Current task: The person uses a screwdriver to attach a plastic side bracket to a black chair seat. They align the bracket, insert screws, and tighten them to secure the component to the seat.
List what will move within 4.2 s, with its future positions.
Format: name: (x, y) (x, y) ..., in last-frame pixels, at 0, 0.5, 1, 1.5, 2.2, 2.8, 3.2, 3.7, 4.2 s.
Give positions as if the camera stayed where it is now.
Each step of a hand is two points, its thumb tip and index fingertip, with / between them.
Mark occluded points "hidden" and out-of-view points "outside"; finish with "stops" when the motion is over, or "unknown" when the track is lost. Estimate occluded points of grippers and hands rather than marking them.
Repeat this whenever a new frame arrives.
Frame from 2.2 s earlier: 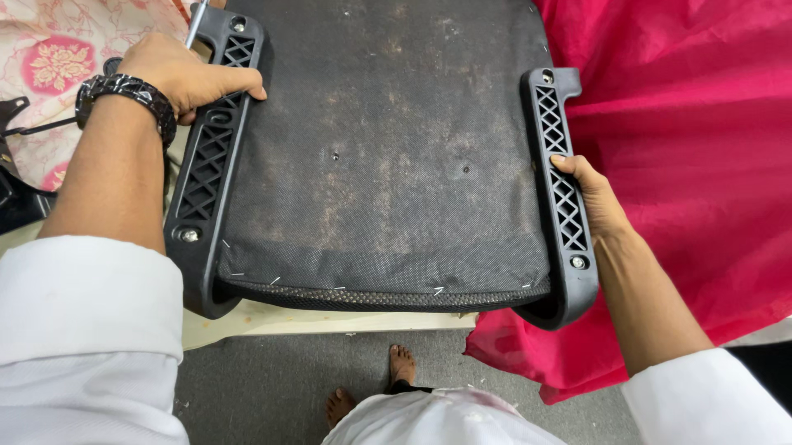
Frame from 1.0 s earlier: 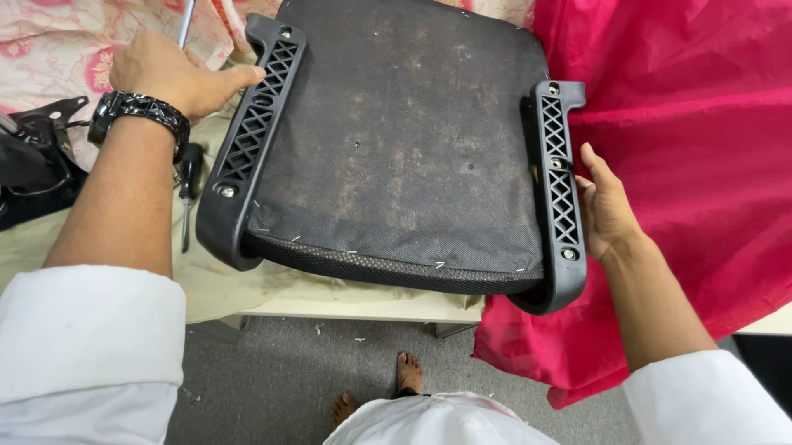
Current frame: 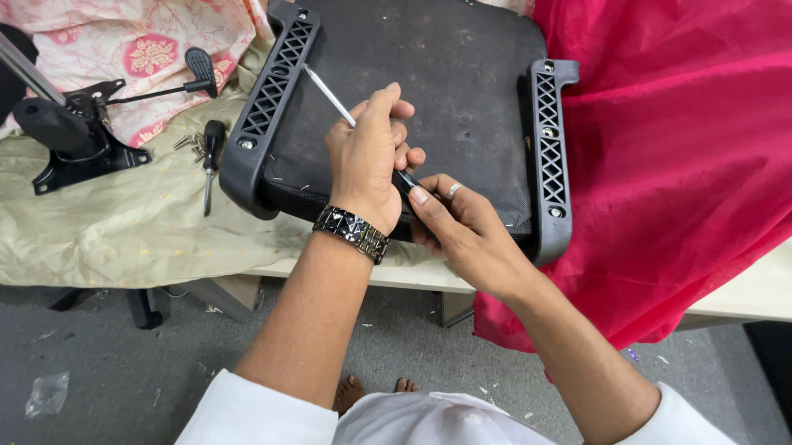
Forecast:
long black-handled screwdriver: (365, 138) (358, 131) (287, 42) (261, 25) (273, 26) (401, 45) (582, 91) (602, 123) (568, 125)
small silver screw: hidden hidden hidden hidden hidden (310, 19) (479, 72) (500, 110) (516, 156)
left hand: (394, 85)/(405, 110) (382, 126)/(399, 149) (170, 120)/(179, 127) (192, 140)/(199, 132) (180, 73)/(183, 75) (309, 29)/outside (478, 80)/(481, 62) (502, 100)/(504, 90) (524, 137)/(516, 123)
right hand: (415, 191)/(405, 208) (378, 165)/(368, 165) (266, 63)/(290, 81) (247, 49)/(257, 61) (263, 26)/(268, 59) (392, 47)/(398, 80) (556, 98)/(561, 135) (565, 108)/(571, 142) (546, 101)/(546, 125)

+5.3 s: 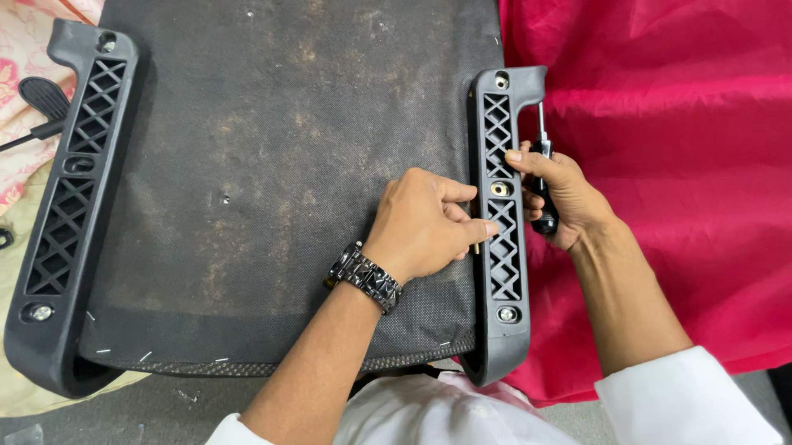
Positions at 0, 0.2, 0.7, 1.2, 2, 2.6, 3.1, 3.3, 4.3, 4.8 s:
long black-handled screwdriver: (543, 158) (548, 151) (552, 148) (550, 148) (536, 158) (539, 153) (537, 152) (539, 152) (548, 141) (545, 141)
small silver screw: (476, 247) (472, 245) (473, 249) (473, 263) (474, 212) hidden hidden hidden (483, 105) hidden
left hand: (492, 228)/(469, 195) (490, 224)/(469, 191) (491, 228)/(474, 192) (495, 241)/(469, 158) (494, 186)/(482, 178) (479, 178)/(473, 135) (520, 101)/(477, 62) (512, 115)/(483, 56) (477, 109)/(486, 93) (517, 146)/(512, 136)
right hand: (513, 155)/(524, 162) (516, 152)/(531, 162) (510, 159)/(534, 164) (513, 154)/(531, 162) (525, 135)/(525, 155) (531, 135)/(514, 149) (525, 143)/(515, 159) (526, 148)/(522, 164) (531, 134)/(529, 154) (528, 136)/(526, 156)

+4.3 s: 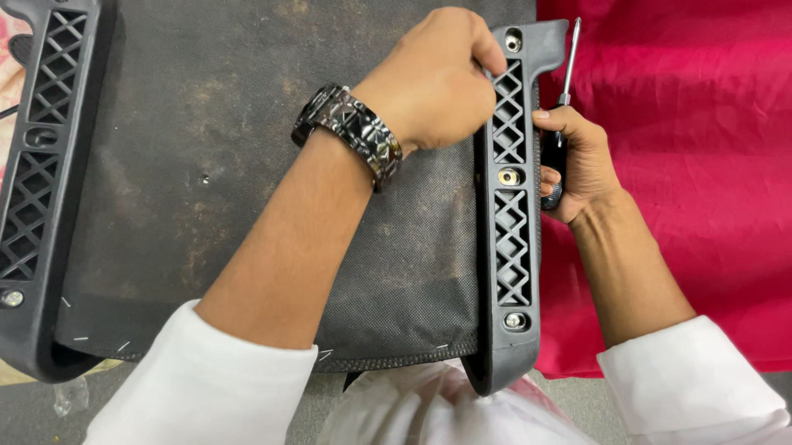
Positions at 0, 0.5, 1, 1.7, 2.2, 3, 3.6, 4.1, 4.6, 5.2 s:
black plastic lattice armrest bracket: (510, 185) (507, 192) (504, 208) (504, 185) (502, 186) (481, 181) (486, 180) (500, 201) (498, 170) (502, 165)
long black-handled screwdriver: (561, 121) (558, 121) (559, 117) (557, 116) (565, 50) (550, 113) (546, 110) (658, 91) outside (361, 120)
small silver screw: (488, 75) hidden hidden hidden hidden (488, 178) stops
left hand: (477, 83)/(490, 63) (522, 129)/(517, 118) (540, 133)/(540, 133) (510, 171)/(480, 108) (568, 156)/(564, 137) (565, 176)/(563, 170) (557, 212)/(548, 204) (714, 167)/(648, 107) outside outside/(369, 43)
right hand: (541, 112)/(538, 136) (538, 114)/(535, 138) (539, 111)/(529, 133) (541, 107)/(521, 124) (597, 66)/(526, 79) (593, 83)/(520, 80) (628, 74)/(512, 94) (582, 87)/(513, 90) (511, 54)/(469, 89) (493, 72)/(473, 97)

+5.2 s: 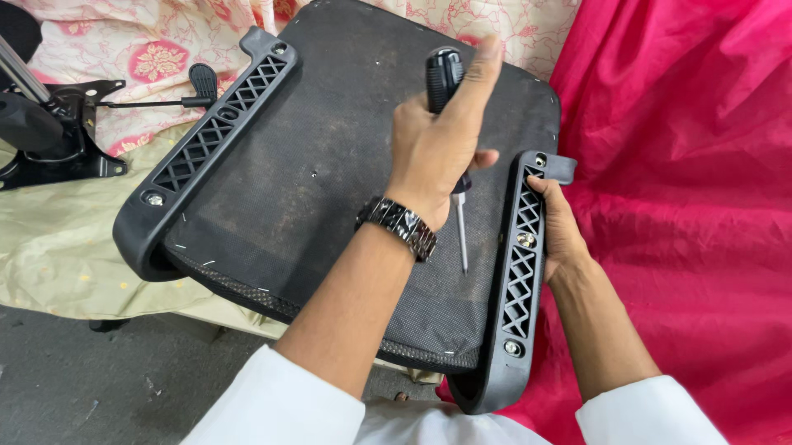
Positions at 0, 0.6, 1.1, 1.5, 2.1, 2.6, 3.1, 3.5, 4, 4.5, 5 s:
black plastic lattice armrest bracket: (525, 247) (518, 251) (514, 255) (518, 253) (519, 254) (508, 266) (505, 272) (513, 268) (518, 263) (509, 257) (510, 255)
long black-handled screwdriver: (455, 167) (484, 170) (489, 146) (488, 145) (475, 151) (473, 145) (476, 141) (475, 142) (471, 152) (575, 157) (613, 145)
left hand: (496, 58)/(472, 127) (557, 170)/(542, 145) (571, 181)/(553, 144) (570, 176)/(552, 144) (568, 179)/(541, 143) (556, 181)/(535, 146) (549, 186)/(537, 154) (563, 194)/(539, 152) (556, 167)/(537, 139) (652, 108)/(619, 118) (699, 145)/(638, 121)
right hand: (530, 179)/(512, 193) (527, 184)/(513, 195) (526, 189)/(509, 198) (558, 196)/(505, 211) (542, 223)/(514, 218) (532, 227)/(512, 226) (538, 219)/(519, 220) (542, 205)/(518, 204) (518, 205)/(514, 198) (510, 207)/(503, 212) (515, 208)/(507, 209)

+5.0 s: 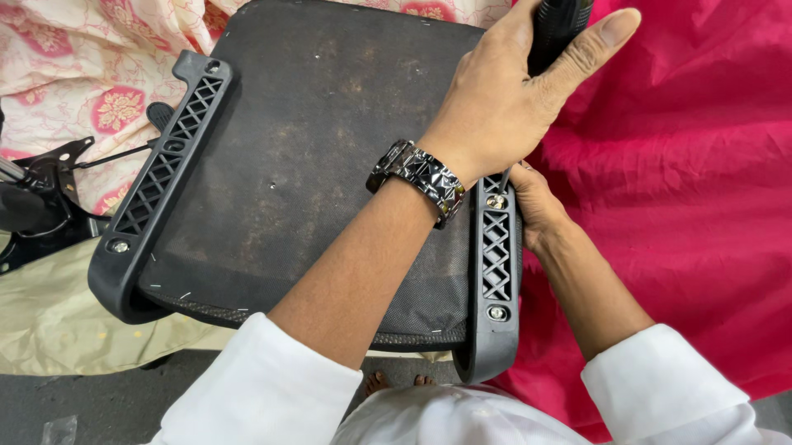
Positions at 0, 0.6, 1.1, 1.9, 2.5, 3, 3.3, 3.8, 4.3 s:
black plastic lattice armrest bracket: (496, 210) (493, 215) (496, 210) (497, 213) (495, 222) (495, 265) (491, 265) stops
long black-handled screwdriver: (544, 68) (587, 43) (583, 50) (596, 54) (595, 51) (606, 53) (613, 54) (622, 56) (608, 39)
left hand: (620, 41)/(572, 35) (623, 47)/outside (654, 44)/outside (643, 56)/outside (599, 68)/outside (679, 91)/outside (653, 60)/outside (655, 76)/outside (637, 47)/outside
right hand: (489, 161)/(483, 164) (488, 158)/(477, 164) (489, 158)/(476, 166) (506, 135)/(479, 150) (497, 144)/(478, 150) (502, 150)/(480, 150) (502, 153)/(479, 152) (497, 157)/(479, 152) (495, 146)/(478, 148)

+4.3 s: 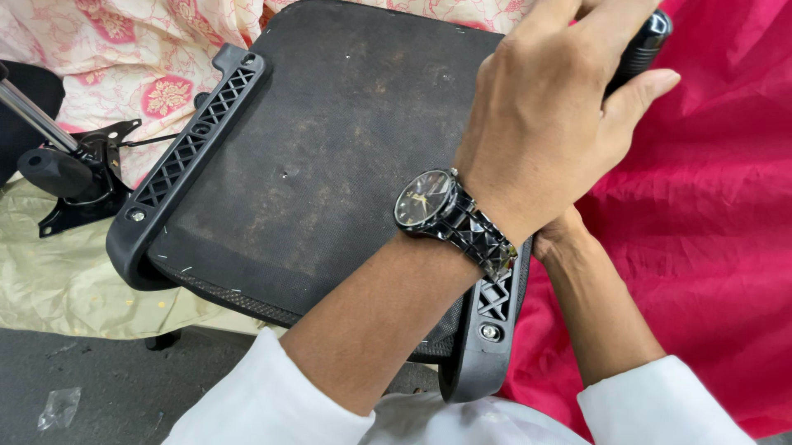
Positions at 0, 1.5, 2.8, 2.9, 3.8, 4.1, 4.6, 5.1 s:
black plastic lattice armrest bracket: (497, 278) (517, 239) (518, 241) (516, 242) (516, 261) (510, 256) (512, 263) (516, 262)
long black-handled screwdriver: (631, 62) (631, 90) (644, 116) (665, 129) (702, 109) (677, 139) (708, 116) (722, 102)
left hand: (661, 72)/(637, 9) (692, 108)/(695, 29) (686, 115)/(730, 26) (706, 135)/(753, 54) (735, 119)/(780, 20) (749, 151)/(739, 71) (731, 133)/outside (753, 108)/outside
right hand: (518, 164)/(501, 164) (523, 148)/(498, 165) (531, 164)/(508, 170) (533, 161)/(507, 170) (550, 154)/(517, 161) (535, 170)/(511, 174) (547, 161)/(514, 168) (544, 161)/(518, 167)

